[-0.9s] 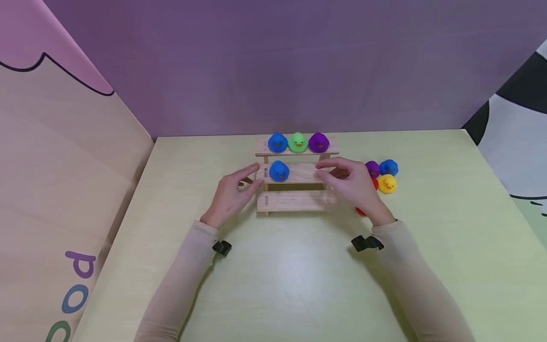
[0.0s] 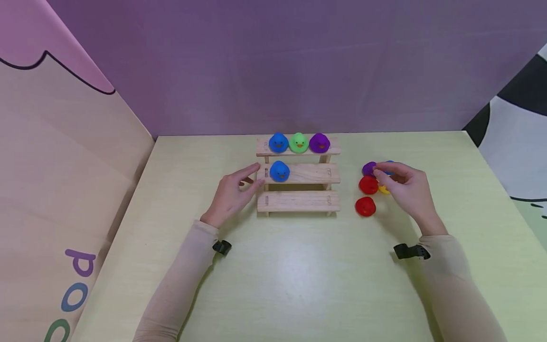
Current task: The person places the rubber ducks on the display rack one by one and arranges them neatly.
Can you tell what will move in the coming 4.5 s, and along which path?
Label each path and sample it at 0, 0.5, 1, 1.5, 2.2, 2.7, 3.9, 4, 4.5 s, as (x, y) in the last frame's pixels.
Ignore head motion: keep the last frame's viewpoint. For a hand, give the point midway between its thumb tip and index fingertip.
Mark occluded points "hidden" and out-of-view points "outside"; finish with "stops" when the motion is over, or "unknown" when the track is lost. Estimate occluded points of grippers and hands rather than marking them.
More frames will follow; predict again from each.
yellow rubber duck: (385, 187) (385, 187) (387, 185) (387, 185) (388, 184) (390, 181) (361, 172) (356, 172) (333, 172)
right hand: (382, 169) (396, 173) (396, 179) (395, 180) (397, 179) (399, 176) (371, 168) (367, 168) (344, 170)

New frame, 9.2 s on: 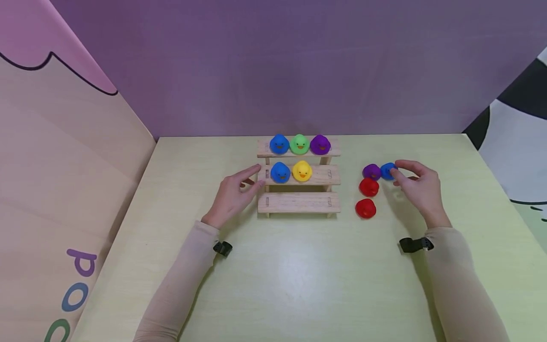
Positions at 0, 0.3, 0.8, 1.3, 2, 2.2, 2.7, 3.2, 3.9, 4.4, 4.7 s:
blue rubber duck: (389, 171) (389, 171) (389, 172) (389, 172) (394, 169) (395, 168) (389, 163) (377, 167) (365, 170) (352, 174) (341, 174)
right hand: (400, 166) (400, 166) (399, 166) (398, 166) (402, 166) (403, 164) (399, 161) (388, 164) (376, 167) (363, 171) (352, 171)

